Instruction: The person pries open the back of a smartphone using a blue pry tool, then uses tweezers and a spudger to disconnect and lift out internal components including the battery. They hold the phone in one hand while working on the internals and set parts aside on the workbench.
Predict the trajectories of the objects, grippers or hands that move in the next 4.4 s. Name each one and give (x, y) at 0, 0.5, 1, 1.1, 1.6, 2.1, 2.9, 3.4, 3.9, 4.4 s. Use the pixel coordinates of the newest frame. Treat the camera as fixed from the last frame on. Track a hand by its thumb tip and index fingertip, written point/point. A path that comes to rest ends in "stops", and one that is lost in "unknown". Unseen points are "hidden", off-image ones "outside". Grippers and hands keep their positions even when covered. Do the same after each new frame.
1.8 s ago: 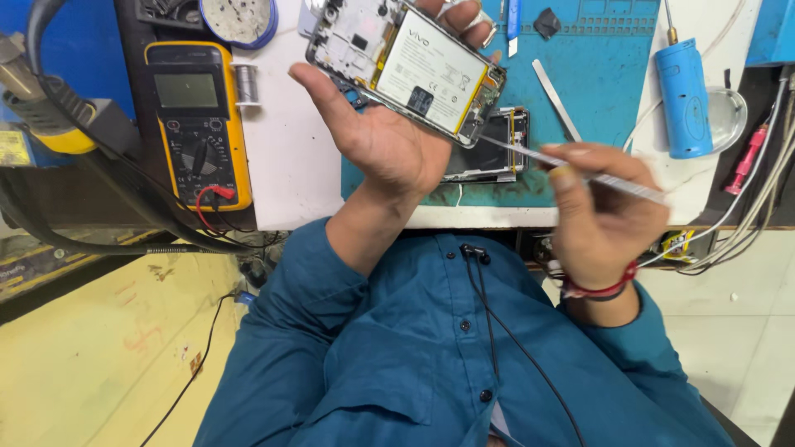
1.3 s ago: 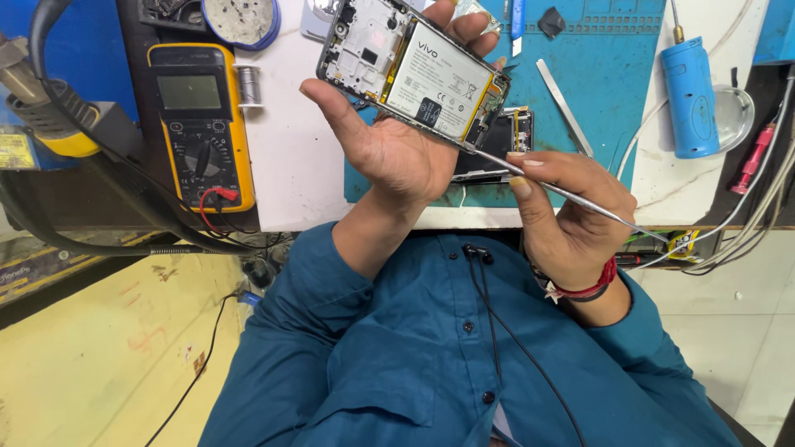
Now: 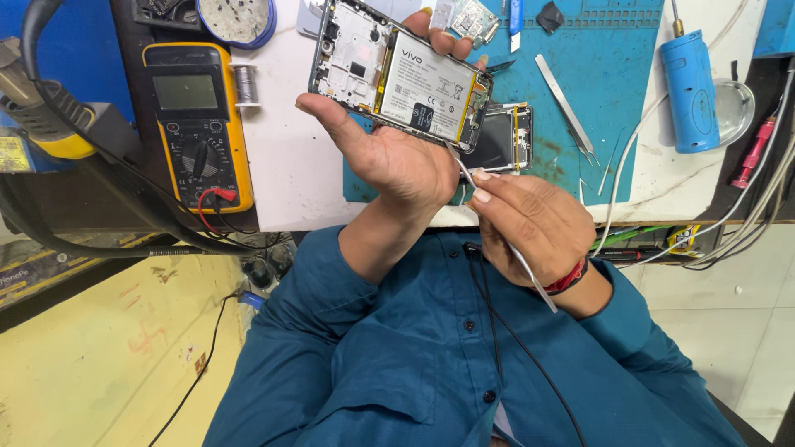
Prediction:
opened smartphone frame: (400, 77) (418, 76) (427, 75) (428, 75) (430, 78) (432, 74) (432, 69) (437, 75) stops
Vivo phone battery: (427, 89) (440, 90) (454, 85) (456, 84) (457, 87) (457, 87) (458, 84) (457, 98) (456, 90) (461, 95)
metal spudger: (502, 231) (491, 181) (480, 133) (475, 128) (494, 115) (503, 104) (494, 149) (466, 193) (519, 130) (491, 161)
left hand: (295, 104)/(423, 36) (303, 99)/(444, 37) (316, 105)/(457, 51) (318, 106)/(459, 49) (328, 112)/(462, 54) (332, 109)/(462, 56) (335, 94)/(461, 30) (343, 74)/(460, 28) (337, 78)/(446, 21) (367, 104)/(452, 24)
right hand: (481, 198)/(480, 194) (532, 160)/(524, 146) (449, 133)/(459, 117) (450, 131)/(461, 112) (457, 127)/(468, 112) (461, 126)/(487, 96) (464, 143)/(490, 106) (457, 155)/(477, 166) (471, 149)/(502, 109) (472, 145)/(505, 143)

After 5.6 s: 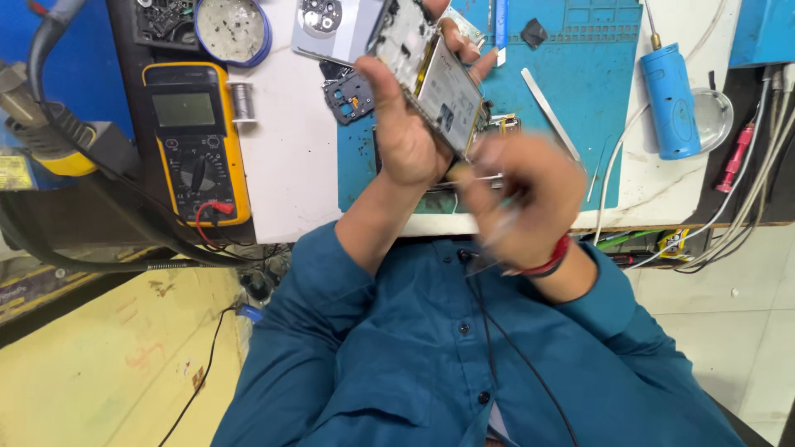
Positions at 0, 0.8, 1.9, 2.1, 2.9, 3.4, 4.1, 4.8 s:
opened smartphone frame: (429, 75) (433, 78) (440, 97) (442, 108) (431, 105) (414, 86) (402, 79) (406, 74)
Vivo phone battery: (448, 96) (455, 97) (461, 110) (464, 125) (453, 119) (439, 99) (429, 89) (431, 82)
metal spudger: (503, 226) (485, 175) (612, 193) (651, 199) (570, 202) (510, 228) (494, 221) (492, 211)
left hand: (360, 74)/(445, 32) (366, 78)/(451, 38) (437, 136)/(460, 41) (439, 163)/(465, 62) (428, 173)/(449, 63) (423, 139)/(431, 44) (413, 114)/(433, 58) (412, 105)/(429, 45)
right hand: (462, 168)/(486, 154) (468, 147)/(490, 152) (575, 177)/(552, 160) (657, 195)/(584, 180) (525, 194)/(526, 180) (487, 204)/(480, 184) (467, 198)/(464, 180) (475, 190)/(466, 177)

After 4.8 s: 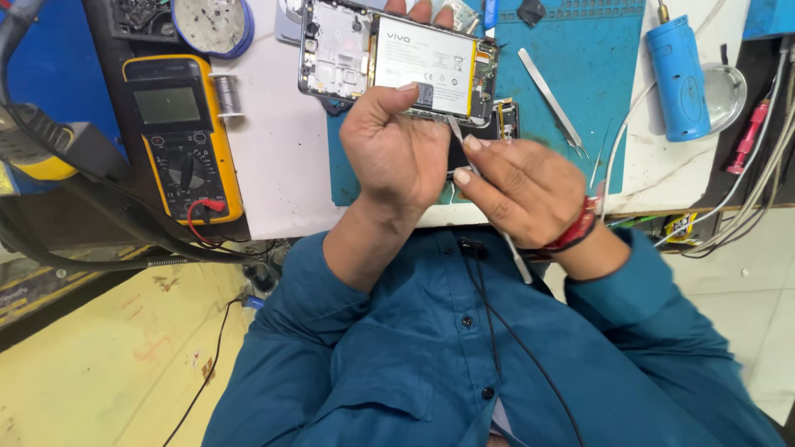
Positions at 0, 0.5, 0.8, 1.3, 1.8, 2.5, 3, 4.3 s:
opened smartphone frame: (397, 60) (404, 60) (409, 60) (426, 47) (432, 58) (436, 64) (429, 57) (416, 79)
Vivo phone battery: (424, 67) (427, 66) (434, 69) (457, 53) (464, 64) (469, 75) (470, 59) (494, 59)
metal spudger: (489, 201) (490, 204) (490, 198) (550, 180) (590, 166) (518, 148) (517, 167) (586, 45)
orange flex cable: hidden hidden hidden hidden hidden hidden (430, 52) (431, 79)
left hand: (404, 92)/(420, 27) (407, 87)/(419, 17) (417, 92)/(423, 18) (469, 98)/(450, 24) (481, 111)/(438, 25) (481, 124)/(446, 28) (483, 111)/(450, 16) (351, 67)/(428, 32)
right hand: (472, 180)/(462, 167) (462, 175)/(461, 167) (469, 160)/(458, 155) (503, 142)/(512, 128) (525, 130)/(531, 114) (506, 123)/(498, 87) (524, 92)/(514, 71) (514, 76)/(519, 67)

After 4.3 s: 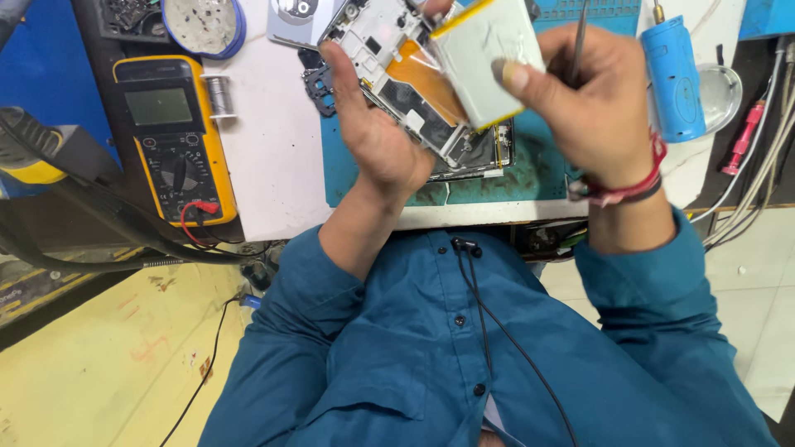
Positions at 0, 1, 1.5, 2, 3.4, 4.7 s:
opened smartphone frame: (410, 79) (447, 63) (488, 47) (416, 4) (468, 36) (456, 18)
Vivo phone battery: (488, 60) (475, 186) (512, 185) (682, 45) (596, 14) (596, 14)
metal spudger: (579, 47) (512, 278) (541, 280) outside (659, 10) (659, 10)
orange flex cable: (425, 79) (467, 80) (501, 69) outside (472, 36) (467, 24)
clear plastic battery film: (432, 56) (437, 117) (475, 105) (426, 31) (451, 78) (784, 47)
left hand: (344, 68)/(422, 32) (341, 49)/(470, 26) (388, 18)/(510, 10) outside outside outside
right hand: (508, 76)/(513, 68) (509, 195)/(500, 194) (537, 201)/(535, 196) (678, 74)/(683, 79) (458, 96)/(482, 97) (694, 79)/(715, 61)

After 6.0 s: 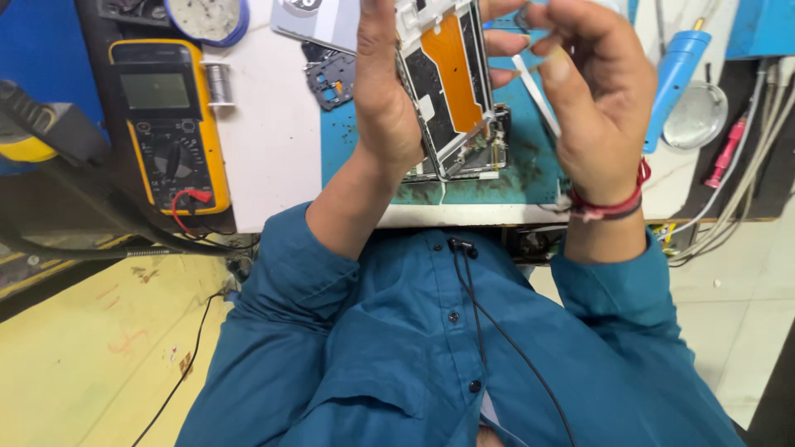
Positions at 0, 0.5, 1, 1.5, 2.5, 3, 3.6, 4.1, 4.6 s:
opened smartphone frame: (445, 68) (412, 82) (411, 98) (440, 102) (469, 118) (484, 119) (504, 125) (494, 115) (488, 123)
orange flex cable: (452, 75) (426, 84) (435, 108) (452, 133) (476, 143) (489, 146) (510, 149) (500, 140) (489, 153)
left hand: (363, 9)/outside (311, 20)/(445, 10) (308, 73)/(432, 43) (357, 75)/(436, 56) (393, 66)/(495, 74) (413, 71)/(504, 70) (454, 90)/(529, 102) (435, 81)/(535, 78) (427, 76)/(525, 87)
right hand: (541, 63)/(545, 19) (502, 159)/(497, 119) (501, 99)/(503, 76) (454, 97)/(424, 81) (477, 100)/(462, 98) (487, 107)/(480, 106) (524, 127)/(517, 134) (513, 124)/(510, 124) (508, 113)/(478, 113)

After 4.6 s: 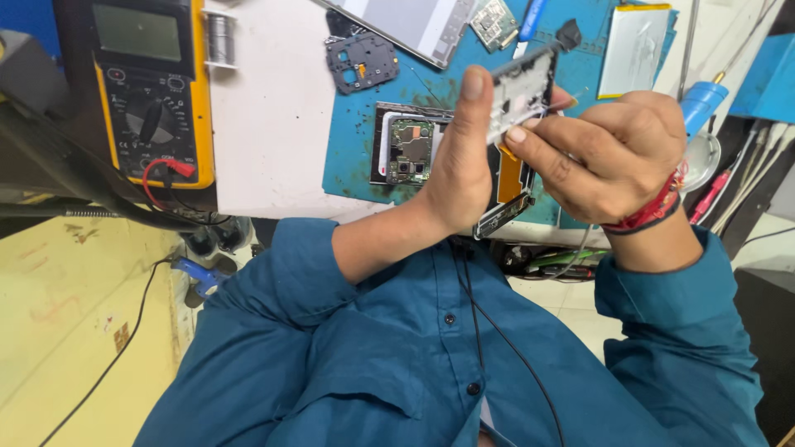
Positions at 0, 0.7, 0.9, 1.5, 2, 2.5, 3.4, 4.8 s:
opened smartphone frame: (512, 139) (496, 96) (496, 97) (476, 68) (464, 67) (476, 71) (472, 104) (478, 174)
orange flex cable: (509, 171) (517, 148) (518, 156) (524, 164) (515, 147) (518, 148) (511, 186) (511, 178)
left hand: (461, 79)/(552, 108) (419, 19)/(534, 50) (423, 15)/(540, 48) outside/(508, 19) (392, 26)/(494, 21) (406, 97)/(511, 11) (394, 6)/(519, 43) (444, 151)/(461, 157)
right hand: (535, 133)/(508, 129) (550, 160)/(526, 159) (549, 169)/(524, 167) (553, 183)/(542, 186) (535, 183)/(527, 188) (544, 179)/(537, 190) (556, 154)/(574, 148) (509, 151)/(535, 95)

